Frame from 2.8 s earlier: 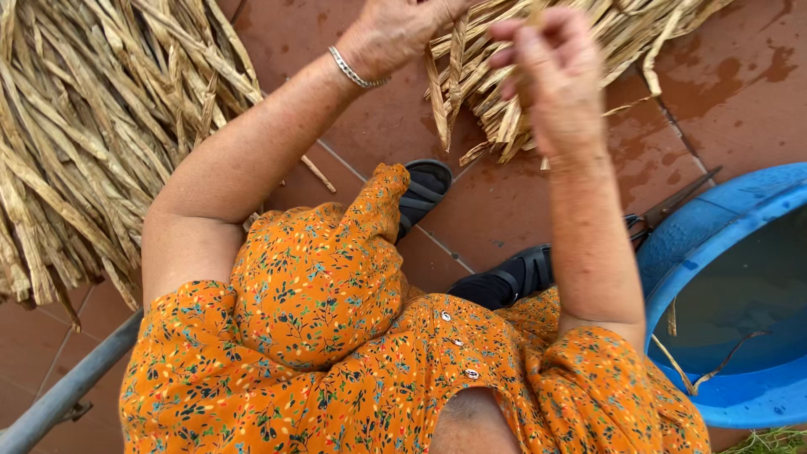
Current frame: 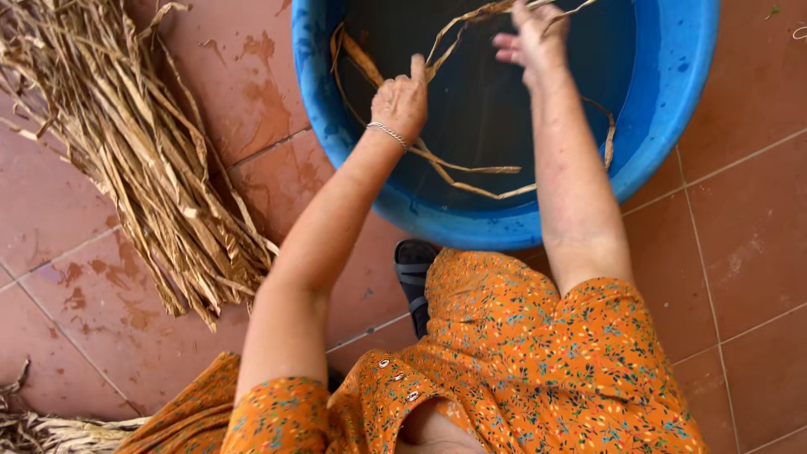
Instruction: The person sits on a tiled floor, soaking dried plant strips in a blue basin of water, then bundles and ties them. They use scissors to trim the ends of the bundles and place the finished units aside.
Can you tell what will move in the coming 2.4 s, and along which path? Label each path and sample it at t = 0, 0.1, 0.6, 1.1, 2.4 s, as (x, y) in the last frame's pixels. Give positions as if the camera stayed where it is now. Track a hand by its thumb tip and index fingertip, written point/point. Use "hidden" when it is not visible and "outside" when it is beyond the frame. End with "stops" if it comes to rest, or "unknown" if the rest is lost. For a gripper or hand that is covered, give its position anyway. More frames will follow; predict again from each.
single plant strip for tying: (469, 18) (475, 22) (463, 106) (349, 81) (402, 97)
left hand: (415, 91)/(416, 73) (422, 95)/(422, 85) (462, 146)/(442, 156) (322, 125)/(320, 130) (378, 110)/(376, 98)
right hand: outside outside/(484, 11) (439, 46)/(439, 56) (506, 8)/(479, 34) (427, 112)/(420, 113)

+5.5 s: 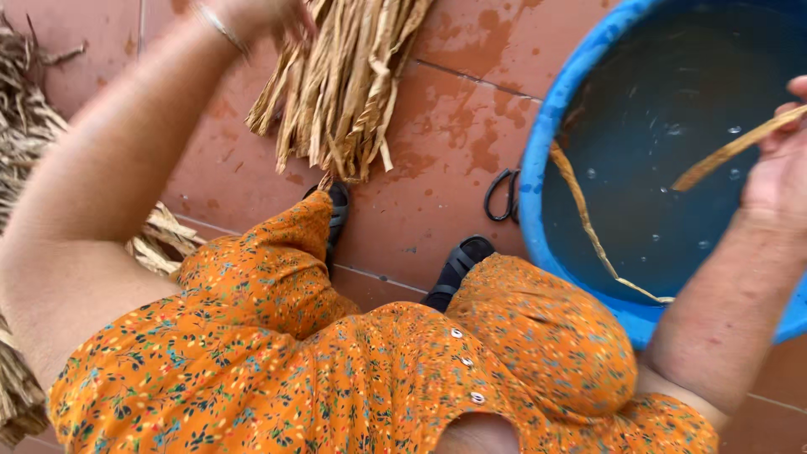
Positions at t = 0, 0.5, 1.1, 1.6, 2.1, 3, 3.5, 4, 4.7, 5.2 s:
bundle of dried plant strips: (347, 69) (336, 88) (343, 18) outside outside outside outside (283, 19) (398, 26) (369, 8)
single plant strip for tying: (738, 145) (599, 81) (455, 14) (479, 18) (504, 21) (474, 60) (481, 87) (467, 52) (451, 112) (480, 101)
left hand: (312, 21)/(323, 42) (328, 130)/(321, 132) outside (416, 49)/outside (415, 62)/outside (405, 51)/outside outside (344, 3)/outside (397, 64)/outside (393, 24)/outside

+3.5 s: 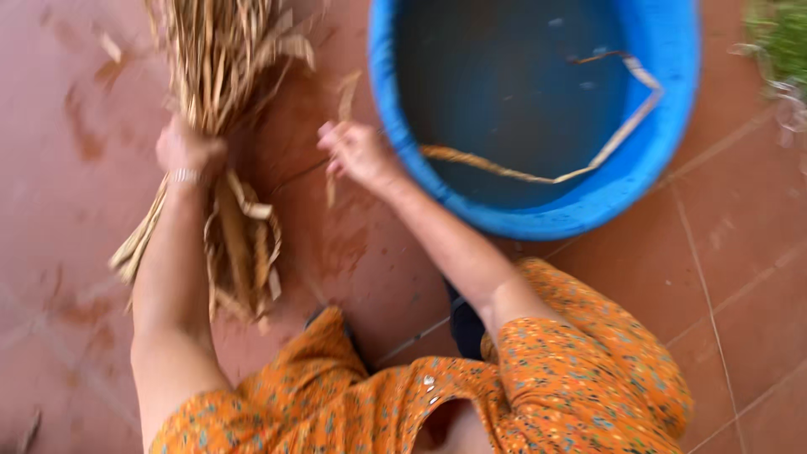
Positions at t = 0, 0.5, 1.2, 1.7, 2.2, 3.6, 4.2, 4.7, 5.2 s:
bundle of dried plant strips: (214, 120) (188, 225) (261, 153) (229, 161) (230, 181) (240, 187) (166, 165) (159, 181) (182, 164)
single plant strip for tying: (338, 136) (305, 125) (336, 168) (347, 143) (322, 127) (226, 114) (145, 169) (178, 136) (200, 160)
left hand: (221, 139)/(194, 114) (194, 182)/(179, 158) (269, 175)/(227, 134) (239, 155)/(216, 135) (249, 189)/(237, 141) (255, 197)/(224, 150) (195, 183)/(161, 147) (180, 177)/(129, 129) (211, 172)/(157, 131)
right hand: (324, 127)/(324, 142) (295, 114)/(281, 123) (328, 145)/(327, 156) (339, 131)/(330, 140) (276, 125)/(258, 123) (239, 140)/(251, 139) (228, 187)/(221, 177) (243, 148)/(244, 140) (230, 185)/(238, 188)

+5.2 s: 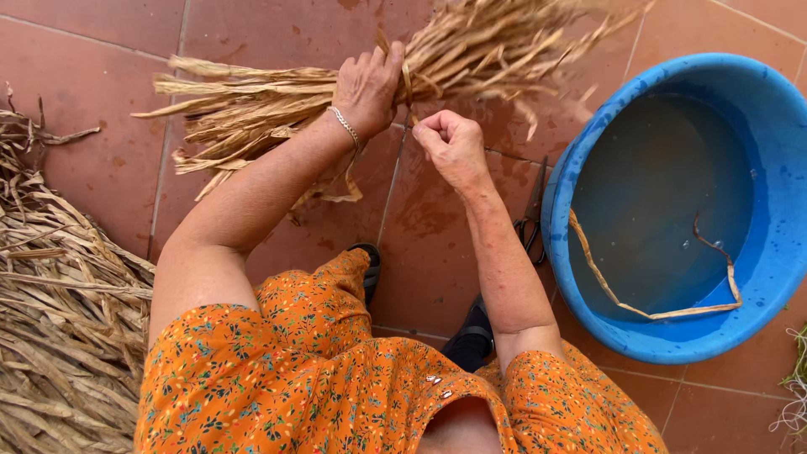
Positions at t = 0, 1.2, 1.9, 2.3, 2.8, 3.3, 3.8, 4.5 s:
bundle of dried plant strips: (385, 82) (392, 136) (387, 138) (386, 140) (388, 142) (368, 155) (375, 146) (383, 131)
single plant strip for tying: (407, 91) (394, 125) (380, 123) (389, 132) (386, 126) (367, 146) (380, 138) (388, 130)
left hand: (392, 104)/(398, 49) (396, 130)/(393, 127) (385, 120)/(381, 126) (382, 122)/(381, 68) (386, 119)/(391, 113) (362, 146)/(367, 134) (373, 132)/(368, 126) (381, 112)/(370, 109)
right hand: (417, 126)/(418, 132) (399, 152)/(401, 118) (389, 149)/(391, 134) (390, 142)/(391, 137) (390, 147)/(392, 142) (373, 156)/(374, 153) (385, 137)/(393, 139) (397, 137)/(404, 141)

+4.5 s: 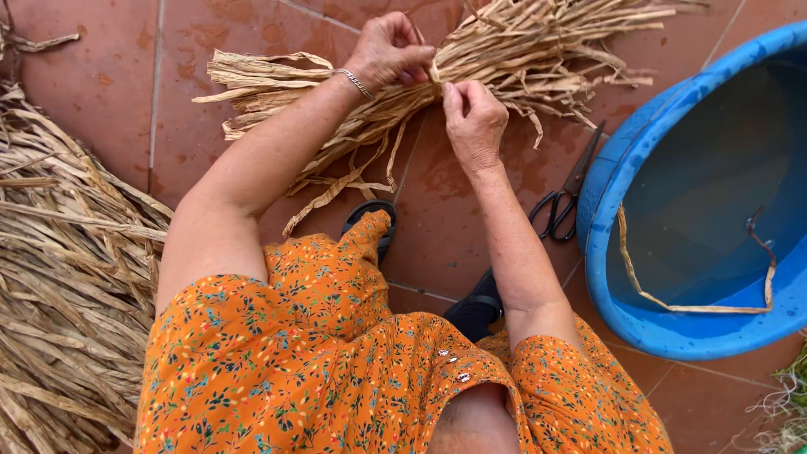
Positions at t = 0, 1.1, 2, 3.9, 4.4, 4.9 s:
bundle of dried plant strips: (429, 73) (432, 81) (420, 80) hidden hidden outside
left hand: (429, 48)/(417, 41) (420, 73)/(429, 60) (422, 83)/(420, 76) unknown
right hand: (445, 83)/(453, 90) (432, 75)/(439, 66) (432, 84)/(433, 78) (410, 17)/(409, 12) (342, 40)/(340, 32) (348, 60)/(345, 48)

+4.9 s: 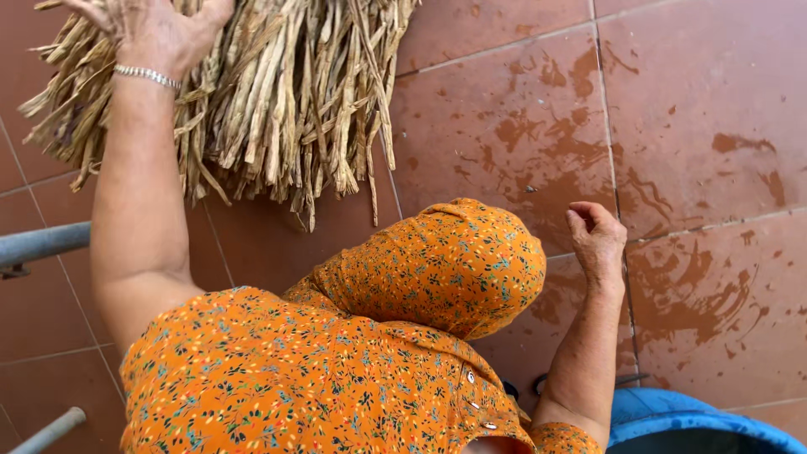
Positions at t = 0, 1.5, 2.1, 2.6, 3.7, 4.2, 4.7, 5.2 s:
blue plastic basin: (694, 426) (694, 426) outside (657, 391) (601, 96) (718, 148) (753, 126) (745, 146)
black-handled scissors: (545, 383) (545, 383) (545, 383) (545, 383) (545, 383) (525, 365) (623, 440) outside
left hand: (244, 21)/outside (544, 379)/(564, 352) (592, 401)/(598, 384) (613, 275)/(614, 265) (644, 99)/(666, 71) (643, 295)/(676, 280) (627, 277)/(663, 260) (625, 283)/(667, 274)
right hand: (569, 211)/(575, 204) outside outside outside (596, 382)/(599, 392) (507, 400)/(524, 403) outside outside

